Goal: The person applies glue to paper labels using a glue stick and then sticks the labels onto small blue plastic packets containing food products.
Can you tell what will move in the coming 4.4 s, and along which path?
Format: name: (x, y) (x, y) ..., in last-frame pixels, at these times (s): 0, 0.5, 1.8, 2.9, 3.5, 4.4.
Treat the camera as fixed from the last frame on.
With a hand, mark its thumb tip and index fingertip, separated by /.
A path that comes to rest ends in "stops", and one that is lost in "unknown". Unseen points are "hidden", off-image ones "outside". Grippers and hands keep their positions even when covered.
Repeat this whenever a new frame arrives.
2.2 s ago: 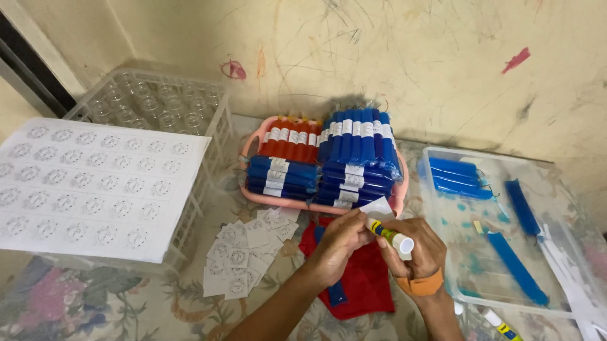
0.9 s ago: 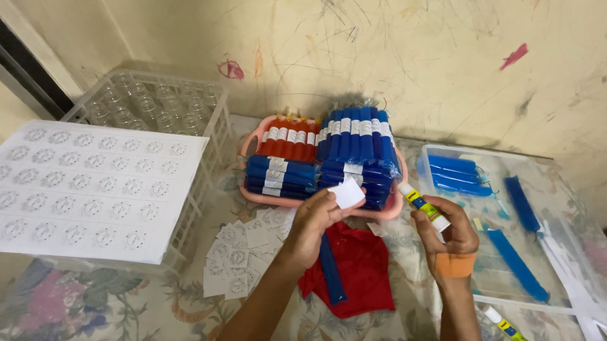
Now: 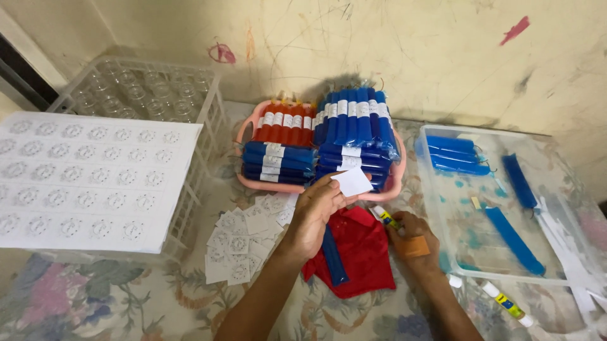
square white paper label: (352, 182) (372, 215) (365, 218) (328, 232) stops
left hand: (339, 183)/(354, 175) (359, 207)/(377, 206) (340, 191)/(353, 163) (317, 234)/(311, 209) (316, 232)/(312, 204) (317, 241)/(311, 212)
right hand: (387, 228)/(396, 219) (389, 211)/(381, 212) (379, 221)/(380, 228) (341, 233)/(341, 237) (340, 233)/(340, 239) (335, 233)/(340, 233)

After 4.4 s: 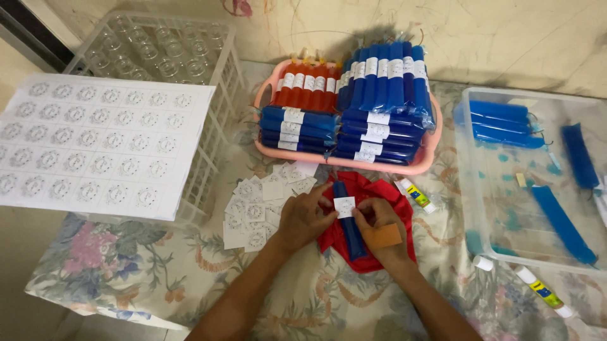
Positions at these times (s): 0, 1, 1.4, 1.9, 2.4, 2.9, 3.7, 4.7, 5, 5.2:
square white paper label: (344, 207) (344, 206) (343, 207) (341, 204) (345, 206) (370, 189) (375, 175) (365, 170) (369, 171) (375, 176)
wrapped blue candle-like packet: (348, 222) (348, 222) (348, 222) (348, 222) (340, 217) (372, 222) (390, 196) (369, 189) (372, 188) (379, 192)
left hand: (335, 214)/(331, 183) (331, 211)/(332, 207) (334, 206)/(332, 199) (334, 206)/(335, 200) (333, 206)/(332, 205) (340, 197)/(346, 180) (357, 159)/(389, 144) (348, 155)/(381, 139) (351, 159)/(381, 138) (359, 161)/(391, 144)
right hand: (355, 208)/(360, 208) (340, 212)/(352, 205) (342, 209)/(351, 204) (341, 212)/(347, 200) (342, 211)/(350, 199) (365, 196)/(369, 180) (376, 196)/(385, 167) (368, 211)/(378, 171) (377, 200)/(387, 162) (375, 197)/(386, 158)

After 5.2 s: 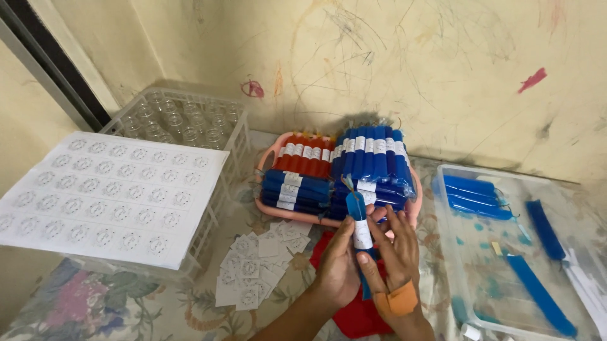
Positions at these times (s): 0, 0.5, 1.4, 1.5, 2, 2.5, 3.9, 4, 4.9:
square white paper label: (362, 234) (355, 227) (373, 236) (374, 236) (365, 233) (377, 232) (391, 226) (392, 224) (295, 167)
wrapped blue candle-like packet: (363, 241) (357, 239) (370, 244) (371, 244) (362, 242) (374, 240) (388, 237) (389, 235) (292, 167)
left hand: (349, 220)/(375, 207) (340, 215)/(360, 201) (363, 227)/(374, 211) (364, 228)/(374, 212) (353, 225)/(358, 208) (366, 225)/(376, 215) (316, 187)/(308, 167) (315, 198)/(308, 177) (307, 202)/(303, 181)
right hand: (362, 253)/(371, 219) (373, 245)/(380, 217) (366, 246)/(369, 232) (366, 245)/(368, 231) (358, 243)/(358, 230) (370, 241)/(369, 234) (386, 236)/(386, 231) (387, 234)/(389, 230) (298, 172)/(306, 163)

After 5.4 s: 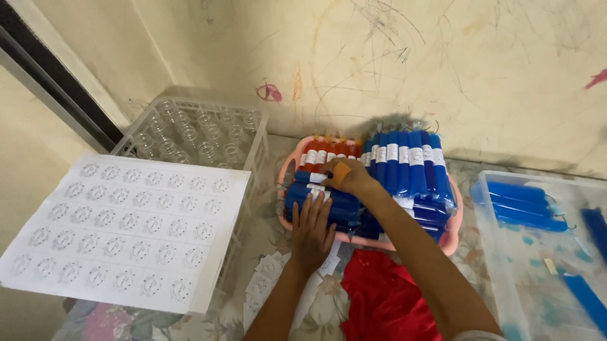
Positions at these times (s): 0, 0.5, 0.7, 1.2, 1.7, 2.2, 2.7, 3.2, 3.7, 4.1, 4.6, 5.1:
wrapped blue candle-like packet: (315, 178) (327, 186) stops
wrapped dark blue candle-like packet: (596, 233) (596, 233) (596, 233) (596, 233) (596, 233) (596, 233) (596, 233) (598, 238) (605, 245) outside outside (388, 322)
left hand: (335, 222)/(332, 199) (335, 223)/(331, 199) (333, 223)/(326, 199) (321, 209)/(314, 182) (397, 262)/(394, 244) outside/(405, 339) outside/(358, 340) (327, 323)/(340, 315) (330, 322)/(344, 313) (345, 329)/(360, 321) outside (360, 331)/(364, 331)
right hand: (318, 182)/(320, 172) (340, 157)/(336, 154) (381, 189)/(372, 180) (418, 336)/(405, 327) outside/(340, 299) (501, 289)/(500, 267) (606, 315)/(598, 303) outside outside outside outside/(433, 336) (399, 282)/(392, 267)

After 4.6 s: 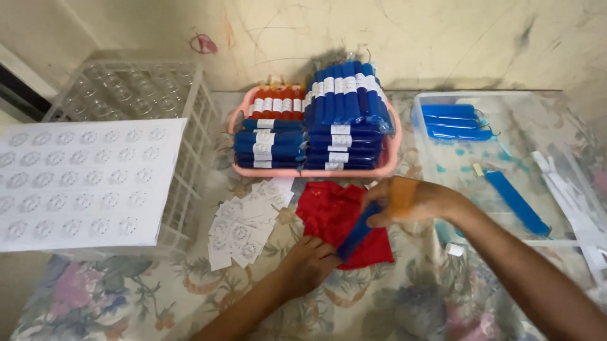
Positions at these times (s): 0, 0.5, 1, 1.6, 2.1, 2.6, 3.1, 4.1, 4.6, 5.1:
wrapped dark blue candle-like packet: (358, 233) (336, 227) (338, 227) (336, 242) (330, 229) stops
red cloth: (343, 223) (343, 223) (341, 225) (336, 226) (329, 224) stops
left hand: (335, 261)/(338, 263) (310, 235)/(313, 235) (324, 222)/(318, 214) (326, 231)/(326, 221) (317, 220)/(318, 216) (317, 222)/(317, 216) (318, 224)/(319, 220) (319, 228)/(318, 222) stops
right hand: (371, 224)/(364, 222) (342, 193)/(338, 184) (356, 216)/(364, 209) (342, 215)/(336, 209) (340, 224)/(333, 221) (331, 234)/(332, 222) (334, 225)/(332, 216) (333, 206)/(329, 200) stops

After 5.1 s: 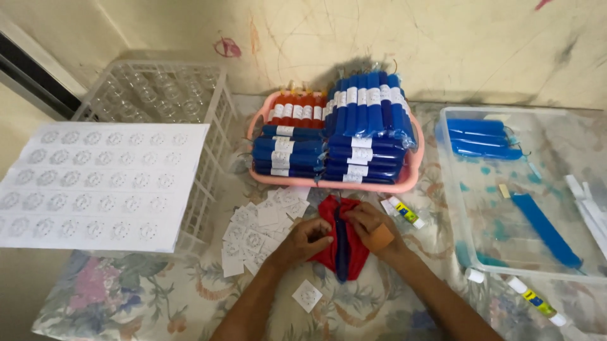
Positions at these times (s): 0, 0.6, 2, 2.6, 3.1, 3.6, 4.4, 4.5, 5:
wrapped dark blue candle-like packet: (341, 245) (342, 244) (341, 230) (338, 243) stops
red cloth: (340, 238) (341, 237) (346, 248) (344, 246) (358, 251) (346, 257) (344, 262) (343, 261) (346, 256)
left hand: (331, 238)/(331, 238) (331, 242)/(332, 240) (333, 289)/(346, 270) (319, 290)/(328, 277) (307, 260)/(317, 252) (313, 247)/(318, 232) (327, 242)/(323, 217) (327, 243)/(323, 217) (286, 205)/(283, 195)
right hand: (353, 219)/(345, 214) (347, 218)/(341, 212) (353, 228)/(343, 219) (345, 272)/(340, 265) (414, 246)/(412, 234) (365, 228)/(364, 217) (344, 233)/(338, 230) (353, 234)/(344, 229) (375, 221)/(368, 214)

